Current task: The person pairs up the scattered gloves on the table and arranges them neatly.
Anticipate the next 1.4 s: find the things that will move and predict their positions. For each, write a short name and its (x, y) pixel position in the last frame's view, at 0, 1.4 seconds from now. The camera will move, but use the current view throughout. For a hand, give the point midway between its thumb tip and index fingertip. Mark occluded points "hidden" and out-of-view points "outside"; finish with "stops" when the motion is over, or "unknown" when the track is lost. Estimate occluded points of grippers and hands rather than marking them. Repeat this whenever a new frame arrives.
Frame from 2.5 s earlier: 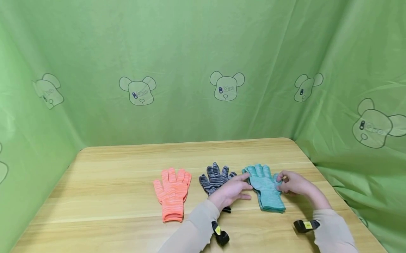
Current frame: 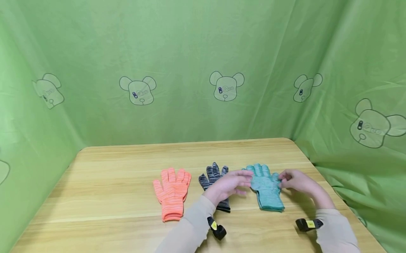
left hand: (261, 176) (240, 161)
right hand: (287, 181) (289, 166)

